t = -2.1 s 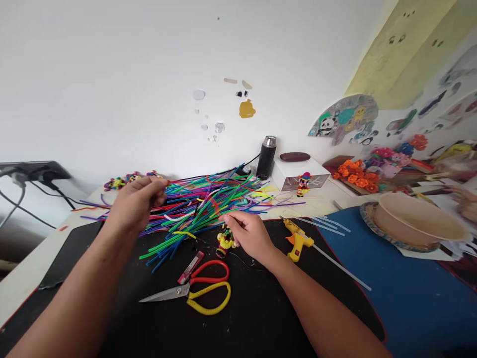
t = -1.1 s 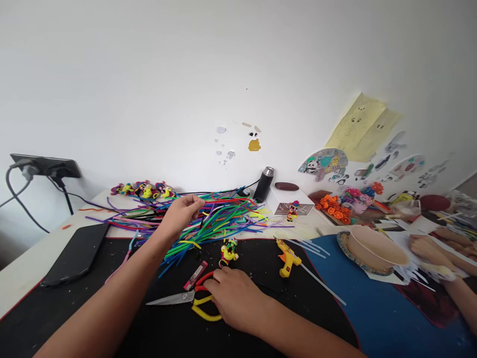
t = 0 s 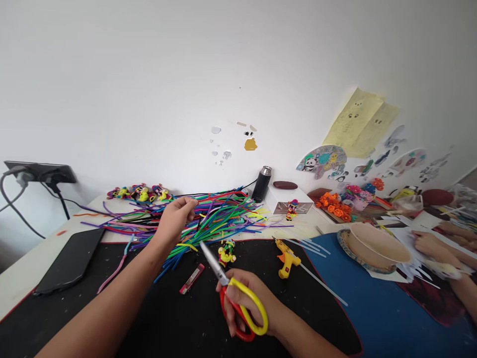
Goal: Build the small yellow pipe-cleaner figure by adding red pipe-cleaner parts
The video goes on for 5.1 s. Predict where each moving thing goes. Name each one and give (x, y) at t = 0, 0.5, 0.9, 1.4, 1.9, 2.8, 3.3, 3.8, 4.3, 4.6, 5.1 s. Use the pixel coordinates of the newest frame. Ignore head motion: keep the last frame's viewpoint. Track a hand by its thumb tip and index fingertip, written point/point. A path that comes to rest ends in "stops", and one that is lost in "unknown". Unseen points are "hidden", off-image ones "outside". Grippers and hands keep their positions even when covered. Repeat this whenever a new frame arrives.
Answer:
scissors with red and yellow handles: (229, 287) (233, 266) (237, 260) (238, 256) (239, 254) (239, 255) (242, 255) (242, 255) (243, 257) (237, 264) (240, 262)
long red pipe cleaner: (215, 203) (232, 210) (242, 221) (246, 225) (246, 226) (247, 230) (249, 229) (249, 227) (245, 230) (241, 242) (237, 228)
left hand: (200, 202)/(192, 211) (215, 211)/(208, 219) (224, 220)/(217, 228) (227, 224)/(220, 232) (228, 224)/(221, 233) (234, 227)/(225, 234) (233, 226)/(224, 237) (234, 225)/(226, 236) (235, 219)/(226, 228) (239, 225)/(228, 233) (237, 239)/(231, 243)
right hand: (223, 291)/(216, 292) (238, 258)/(221, 263) (231, 252)/(224, 258) (233, 247)/(228, 256) (232, 246)/(229, 256) (231, 248)/(230, 258) (240, 248)/(233, 258) (243, 249)/(231, 254) (242, 251)/(233, 258) (231, 260)/(226, 262) (237, 255)/(229, 262)

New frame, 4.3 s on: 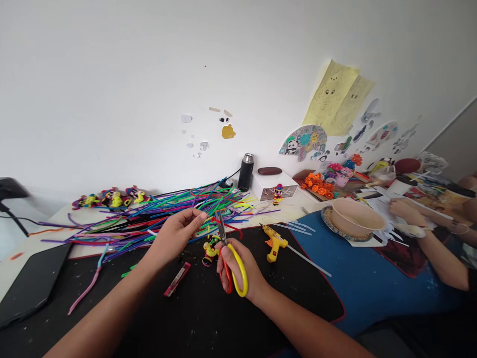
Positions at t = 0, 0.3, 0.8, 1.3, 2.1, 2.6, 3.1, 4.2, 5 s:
scissors with red and yellow handles: (227, 250) (221, 257) (224, 255) (224, 255) (233, 245) (235, 240) (240, 239) (228, 249) (219, 253)
long red pipe cleaner: (225, 223) (220, 235) (218, 222) (211, 213) (217, 209) (237, 228) (241, 228) (215, 206) (220, 213)
left hand: (211, 213)/(205, 223) (216, 219)/(207, 228) (217, 233)/(214, 238) (220, 233)/(214, 239) (215, 232)/(207, 237) (221, 257)/(210, 262) (220, 240)/(213, 247) (204, 216)/(195, 225) (203, 223)/(195, 230)
right hand: (222, 245)/(217, 252) (212, 256)/(210, 258) (218, 250)/(213, 257) (216, 253)/(214, 258) (226, 237)/(223, 245) (228, 234)/(225, 239) (234, 234)/(232, 238) (233, 235)/(213, 243) (211, 247)/(208, 258)

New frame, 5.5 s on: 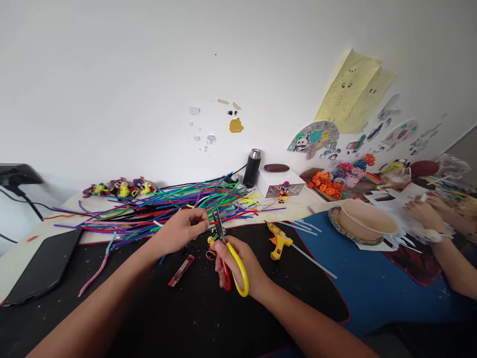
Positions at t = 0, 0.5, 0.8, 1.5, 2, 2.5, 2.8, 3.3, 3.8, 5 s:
scissors with red and yellow handles: (224, 248) (226, 248) (227, 247) (228, 249) (226, 251) (224, 253) (226, 254) (233, 263) (256, 254) (250, 275)
long red pipe cleaner: (230, 216) (232, 217) (227, 215) (232, 217) (231, 218) (231, 218) (232, 220) (235, 228) (232, 233) (232, 233)
left hand: (210, 225)/(203, 231) (213, 225)/(204, 232) (210, 207)/(206, 223) (221, 228)/(212, 235) (220, 222)/(209, 237) (217, 227)/(209, 237) (217, 229)/(210, 239) (223, 232)/(217, 240) (223, 225)/(218, 230) (222, 229)/(221, 231)
right hand: (216, 241)/(216, 255) (217, 242)/(219, 256) (218, 240)/(219, 255) (218, 242)/(218, 256) (215, 246)/(217, 258) (216, 248)/(213, 257) (215, 250)/(217, 259) (219, 255)/(226, 267) (249, 245)/(247, 259) (245, 259)/(244, 260)

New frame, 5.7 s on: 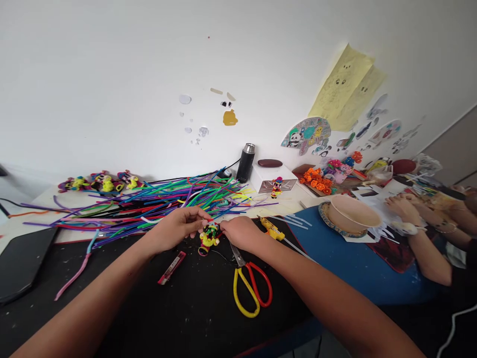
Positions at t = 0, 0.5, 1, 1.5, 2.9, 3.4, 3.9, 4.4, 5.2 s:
long red pipe cleaner: (221, 229) (227, 226) (235, 232) (222, 228) (235, 224) (238, 227) (236, 226) (237, 220) (230, 223)
short red pipe cleaner piece: (209, 221) (208, 218) (208, 215) (204, 208) (212, 214) (214, 213) (214, 216) (211, 213) (211, 219)
left hand: (213, 222)/(210, 225) (211, 220)/(209, 222) (211, 217)/(208, 219) (206, 211)/(204, 209) (215, 214)/(205, 224) (213, 213)/(206, 221) (218, 213)/(207, 225) (211, 212)/(201, 223) (214, 213)/(204, 225)
right hand: (225, 230)/(224, 231) (233, 225)/(231, 227) (232, 219)/(232, 222) (210, 206)/(212, 213) (217, 211)/(219, 218) (221, 209)/(223, 215) (218, 212)/(220, 218) (219, 210)/(216, 211) (214, 220)/(214, 224)

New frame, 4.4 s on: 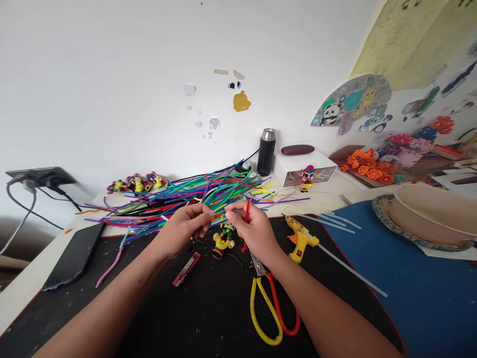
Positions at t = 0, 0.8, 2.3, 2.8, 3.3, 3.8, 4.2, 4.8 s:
long red pipe cleaner: (247, 224) (240, 227) (242, 226) (241, 226) (242, 225) (241, 225) (240, 226) (242, 235)
short red pipe cleaner piece: (219, 214) (219, 220) (220, 218) (220, 217) (220, 217) (218, 220) (217, 221) (209, 226)
left hand: (218, 213)/(209, 225) (221, 215)/(212, 227) (218, 221)/(214, 232) (216, 221)/(212, 235) (219, 221)/(219, 219) (221, 217)/(214, 228) (218, 216)/(213, 228) (210, 224)/(203, 232)
right hand: (227, 211)/(227, 212) (224, 221)/(224, 226) (227, 222)/(228, 226) (226, 223)/(228, 227) (227, 222)/(228, 225) (225, 222)/(227, 227) (223, 223)/(225, 227) (224, 214)/(222, 225)

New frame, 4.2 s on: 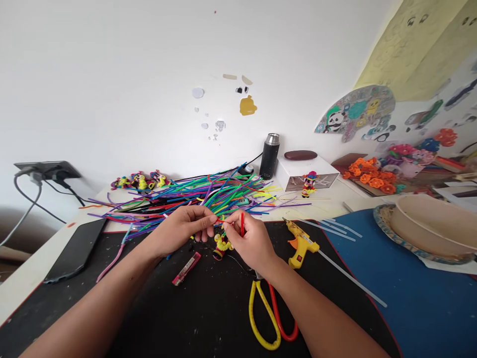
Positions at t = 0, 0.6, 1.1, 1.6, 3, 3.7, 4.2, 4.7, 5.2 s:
long red pipe cleaner: (242, 228) (244, 237) (239, 243) (234, 253) hidden hidden hidden hidden hidden
short red pipe cleaner piece: (220, 222) (212, 227) (208, 220) (219, 219) (228, 210) (221, 218) (216, 224) stops
left hand: (221, 217)/(216, 229) (213, 225)/(205, 232) (213, 218)/(205, 228) (221, 217)/(216, 225) (228, 268)/(226, 280) (224, 269)/(215, 281) (214, 226)/(215, 224) (212, 226)/(212, 228) (211, 223)/(213, 225)
right hand: (226, 225)/(228, 228) (227, 215)/(225, 226) (220, 222)/(219, 234) (207, 246)/(211, 256) (228, 213)/(226, 224) (219, 222)/(220, 232) (216, 229)/(216, 236) (215, 232)/(215, 239) (215, 231)/(216, 241)

